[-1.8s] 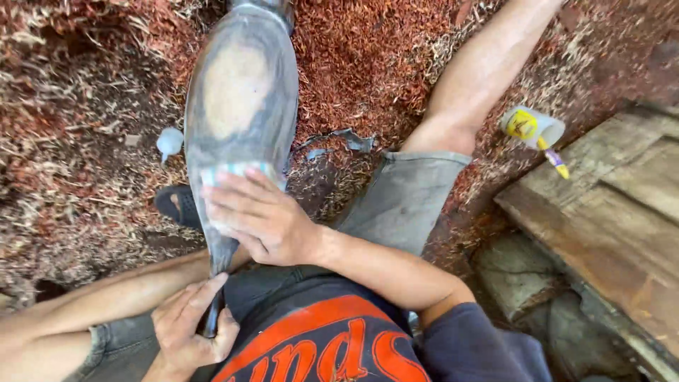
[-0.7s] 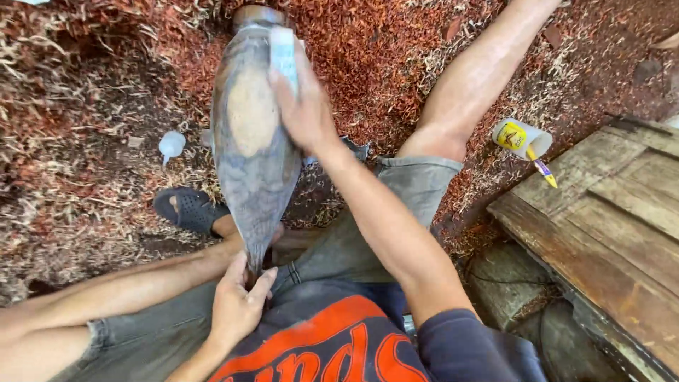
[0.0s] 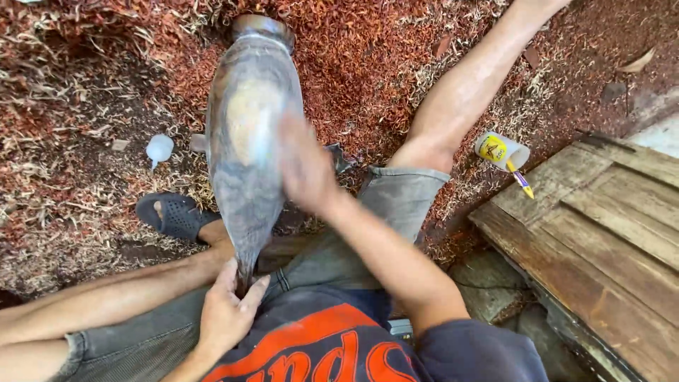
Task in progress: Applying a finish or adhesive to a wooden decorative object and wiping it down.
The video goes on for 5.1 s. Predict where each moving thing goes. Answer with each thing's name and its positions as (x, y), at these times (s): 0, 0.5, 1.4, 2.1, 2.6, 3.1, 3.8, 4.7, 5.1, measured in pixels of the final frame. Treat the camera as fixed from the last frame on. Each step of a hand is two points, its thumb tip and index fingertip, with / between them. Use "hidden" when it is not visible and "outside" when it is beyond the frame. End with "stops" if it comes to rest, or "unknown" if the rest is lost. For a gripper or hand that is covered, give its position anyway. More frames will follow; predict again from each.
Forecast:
pale blue sandpaper sheet: (274, 133) (285, 61) (267, 54) (236, 146) (250, 63) (214, 211) (245, 71) (263, 80) (261, 59)
left hand: (263, 276)/(254, 251) (264, 277)/(252, 249) (267, 273)/(254, 248) (267, 276)/(243, 247) (237, 272)/(211, 242) (241, 272)/(213, 245) (248, 271)/(211, 236) (247, 267)/(211, 229) (244, 268)/(218, 228)
right hand: (284, 141)/(278, 112) (286, 91)/(287, 71) (282, 102)/(270, 100) (263, 147)/(243, 124) (252, 121)/(256, 69) (226, 223)/(212, 182) (241, 120)/(235, 70) (259, 114)/(252, 82) (249, 109)/(237, 79)

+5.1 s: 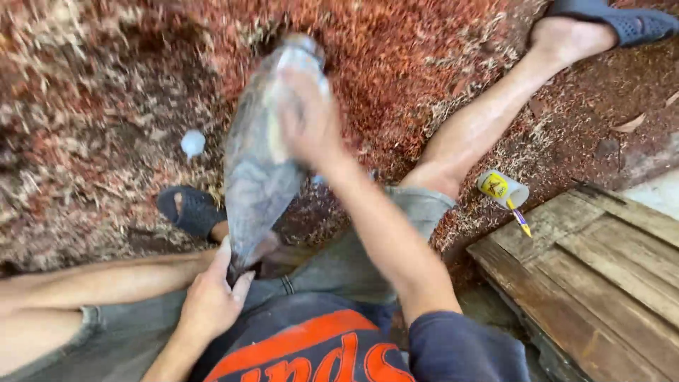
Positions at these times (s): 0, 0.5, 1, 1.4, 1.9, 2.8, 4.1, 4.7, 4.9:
turned wooden vase: (267, 149) (265, 141) (257, 136) (261, 140) (259, 143) (259, 139) (304, 146) (299, 136) (306, 139)
pale blue sandpaper sheet: (295, 80) (252, 190) (262, 180) (267, 180) (276, 112) (323, 155) (269, 67) (293, 169) (266, 60)
left hand: (249, 272)/(228, 231) (249, 273)/(234, 230) (247, 274)/(234, 227) (250, 266)/(243, 236) (253, 264)/(244, 241) (284, 180)/(249, 115) (303, 115)/(303, 96) (321, 196)/(313, 144) (312, 124)/(299, 87)
right hand: (277, 121)/(271, 95) (257, 200)/(247, 186) (268, 187)/(255, 179) (270, 191)/(270, 166) (267, 145)/(275, 106) (358, 150)/(327, 123) (311, 246)/(309, 228) (312, 244)/(311, 233) (309, 241)/(308, 226)

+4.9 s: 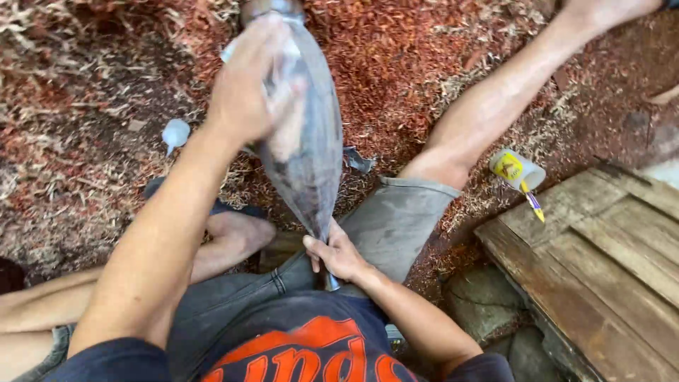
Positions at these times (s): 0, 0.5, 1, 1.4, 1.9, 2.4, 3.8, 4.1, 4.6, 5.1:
turned wooden vase: (302, 129) (299, 125) (294, 121) (290, 121) (305, 135) (291, 132) (302, 131) (308, 130) (303, 128) (299, 131)
pale blue sandpaper sheet: (249, 45) (289, 105) (314, 185) (321, 200) (309, 192) (256, 94) (271, 45) (268, 87) (260, 39) (278, 66)
left hand: (305, 121)/(291, 75) (319, 160)/(326, 131) (317, 215)/(333, 180) (313, 230)/(327, 201) (314, 206)/(328, 172) (284, 146)/(295, 113) (314, 133)/(322, 88) (298, 140)/(306, 99) (298, 104)/(304, 66) (314, 142)/(319, 107)

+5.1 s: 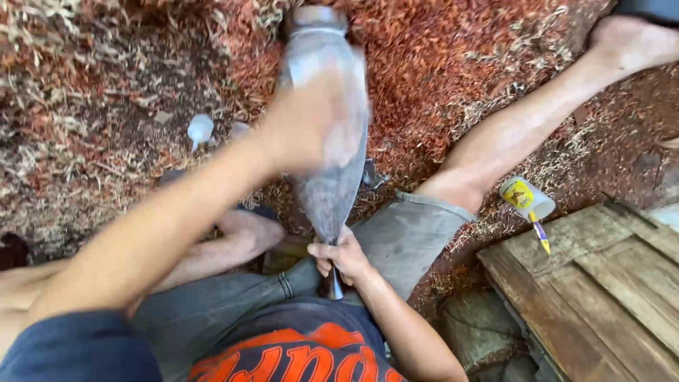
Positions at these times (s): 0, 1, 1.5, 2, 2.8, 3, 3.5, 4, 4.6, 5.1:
pale blue sandpaper sheet: (324, 72) (324, 177) (304, 123) (324, 62) (326, 105) (352, 172) (324, 208) (323, 169) (340, 82) (358, 172)
left hand: (348, 150)/(356, 116) (324, 182)/(330, 146) (328, 159)/(326, 133) (337, 105)/(345, 90) (339, 149)/(351, 131) (348, 192)/(357, 178) (328, 221)/(344, 196) (323, 180)/(344, 163) (345, 152)/(358, 107) (345, 191)/(348, 177)
right hand: (314, 244)/(320, 232) (311, 241)/(317, 233) (314, 242)/(320, 231) (328, 253)/(322, 238) (323, 254)/(315, 242) (323, 251)/(315, 235) (320, 249)/(317, 239) (328, 245)/(323, 245) (383, 210)/(397, 178) (412, 206)/(435, 179)

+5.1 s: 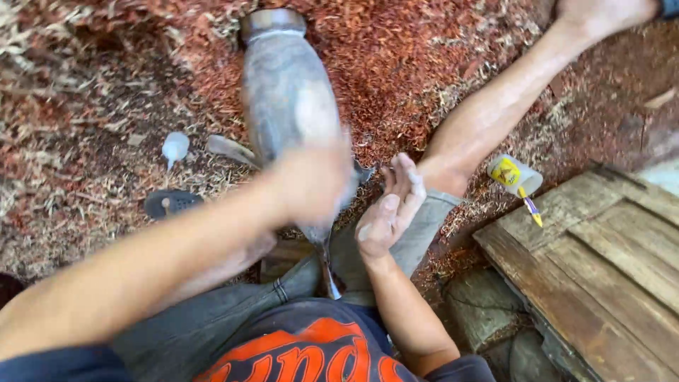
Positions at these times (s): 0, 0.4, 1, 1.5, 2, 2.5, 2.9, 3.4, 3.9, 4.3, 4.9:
turned wooden vase: (297, 129) (297, 129) (297, 129) (297, 129) (297, 129) (297, 129) (297, 129) (276, 134) (286, 128) (294, 127) (298, 143)
pale blue sandpaper sheet: (334, 170) (335, 147) (324, 216) (295, 99) (329, 96) (333, 153) (289, 105) (306, 185) (292, 185) (309, 190) (283, 81)
left hand: (322, 191)/(325, 176) (333, 176)/(328, 161) (318, 226)/(334, 186) (309, 158)/(310, 109) (322, 150)/(325, 124) (332, 191)/(328, 176) (307, 176)/(320, 130) (304, 211)/(320, 188) (291, 195)/(313, 184) (298, 207)/(323, 189) (297, 119)/(311, 106)
right hand: (390, 199)/(410, 169) (396, 198)/(403, 176) (380, 186)/(383, 164) (370, 179)/(372, 162) (373, 177)/(371, 162) (375, 173)/(371, 159) (374, 173)/(367, 158) (314, 230)/(332, 196) (293, 234)/(317, 193) (297, 239)/(307, 218) (290, 240)/(311, 198)

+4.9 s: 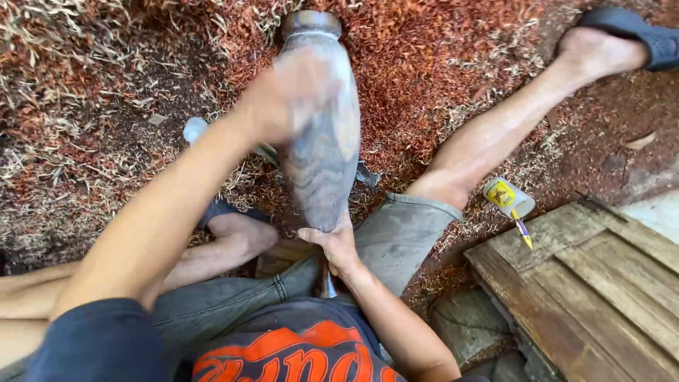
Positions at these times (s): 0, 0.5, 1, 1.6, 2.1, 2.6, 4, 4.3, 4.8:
turned wooden vase: (319, 136) (311, 137) (319, 136) (330, 122) (325, 125) (320, 120) (318, 121) (319, 128) (316, 127)
pale blue sandpaper sheet: (316, 72) (333, 175) (331, 107) (302, 149) (316, 178) (303, 182) (295, 195) (303, 70) (302, 83)
left hand: (325, 111)/(340, 99) (297, 144)/(329, 133) (345, 236)/(329, 203) (340, 237)/(330, 207) (337, 238)/(330, 209) (336, 231)/(326, 203) (336, 236)/(334, 231) (336, 237)/(334, 228) (332, 236)/(330, 220)
right hand: (301, 232)/(323, 192) (356, 182)/(365, 143) (347, 134)/(338, 94) (314, 165)/(299, 144) (323, 191)/(308, 160) (299, 193)/(296, 160) (317, 206)/(286, 184) (319, 112)/(306, 88) (322, 122)/(305, 95)

